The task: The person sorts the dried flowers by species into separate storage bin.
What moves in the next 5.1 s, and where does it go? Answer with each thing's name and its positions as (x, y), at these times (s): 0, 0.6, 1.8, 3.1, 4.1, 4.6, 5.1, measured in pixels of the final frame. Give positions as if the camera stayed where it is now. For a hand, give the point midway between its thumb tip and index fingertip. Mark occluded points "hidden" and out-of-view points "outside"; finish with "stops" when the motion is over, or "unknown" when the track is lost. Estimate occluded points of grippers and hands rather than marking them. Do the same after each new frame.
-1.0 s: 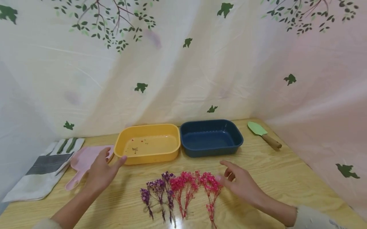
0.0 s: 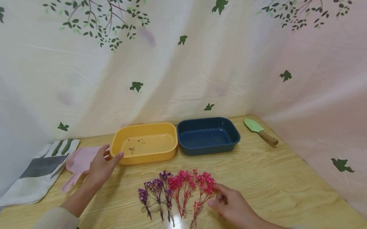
pink dried flower sprig: (204, 191) (202, 190) (210, 184) (188, 150) (159, 128) (155, 129) (150, 141)
right hand: (210, 192) (205, 187) (214, 182) (191, 152) (161, 129) (157, 130) (156, 130)

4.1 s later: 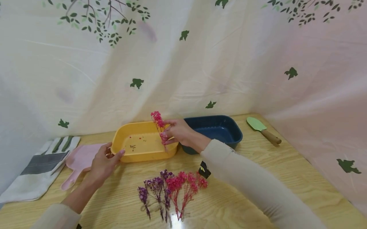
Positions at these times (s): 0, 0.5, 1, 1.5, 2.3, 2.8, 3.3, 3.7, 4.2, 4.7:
pink dried flower sprig: (159, 127) (156, 127) (150, 140) stops
pink dried flower sprig: (189, 190) (189, 190) (189, 190) (189, 190) (189, 190) (189, 190) (189, 190) (188, 189) (194, 181) (195, 178)
right hand: (162, 128) (158, 128) (157, 128) (174, 142) (191, 175) (189, 192) (186, 197) (184, 196) (197, 189) (198, 182)

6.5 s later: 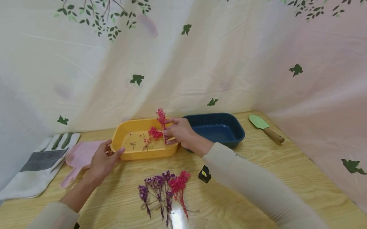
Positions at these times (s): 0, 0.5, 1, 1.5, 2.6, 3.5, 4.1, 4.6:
pink dried flower sprig: (163, 124) (159, 135) stops
pink dried flower sprig: (179, 189) (179, 189) (179, 189) (179, 189) (180, 189) (180, 186) (183, 177) (180, 161)
long purple dried flower sprig: (169, 193) (169, 193) (169, 193) (169, 193) (169, 193) (172, 190) (176, 178) (174, 159)
right hand: (164, 127) (161, 131) (164, 130) (182, 156) (182, 192) (185, 190) (186, 184) (182, 165)

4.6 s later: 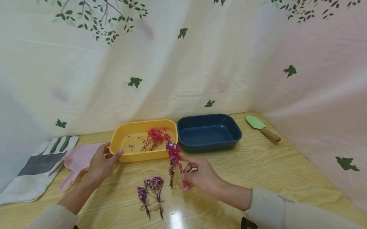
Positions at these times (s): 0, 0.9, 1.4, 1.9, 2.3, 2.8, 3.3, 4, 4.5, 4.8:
pink dried flower sprig: (177, 160) (162, 134) (157, 146) (168, 172) (167, 171) (165, 181) stops
long purple dried flower sprig: (171, 160) (156, 129) (150, 150) (165, 179) (164, 174) (161, 189) (161, 189) (162, 194) (162, 197) (160, 195)
right hand: (180, 166) (163, 137) (162, 151) (175, 172) (173, 176) (172, 188) (167, 183) (161, 186) (166, 194) (169, 194)

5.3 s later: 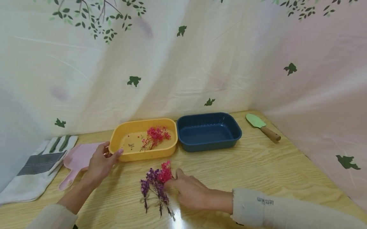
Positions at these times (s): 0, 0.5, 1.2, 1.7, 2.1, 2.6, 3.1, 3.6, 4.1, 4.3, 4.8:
pink dried flower sprig: (166, 173) (170, 178) (171, 175) (172, 173) (169, 155) (163, 132) (156, 127) (161, 128) stops
small purple dried flower sprig: (145, 191) (141, 186) stops
right hand: (173, 190) (172, 192) (170, 179) (176, 175) (173, 157) (165, 133) (158, 126) (166, 128) (179, 134) (185, 133) (209, 127)

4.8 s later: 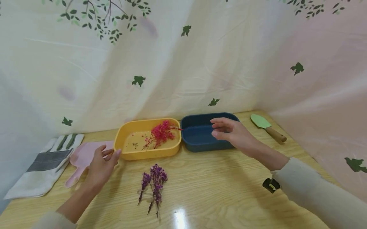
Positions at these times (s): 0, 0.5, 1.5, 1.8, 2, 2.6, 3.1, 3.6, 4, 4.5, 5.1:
small purple dried flower sprig: (144, 184) (144, 184) (144, 184) (144, 184) (144, 184) (145, 183) (142, 183) (139, 178) (146, 172) (161, 156) (177, 135)
left hand: (113, 147) (122, 160) (142, 177) (145, 180) (146, 180) (147, 184) (143, 187) (140, 180) (147, 172) (161, 157) (177, 136)
right hand: (213, 127) (236, 118) (241, 121) (238, 125) stops

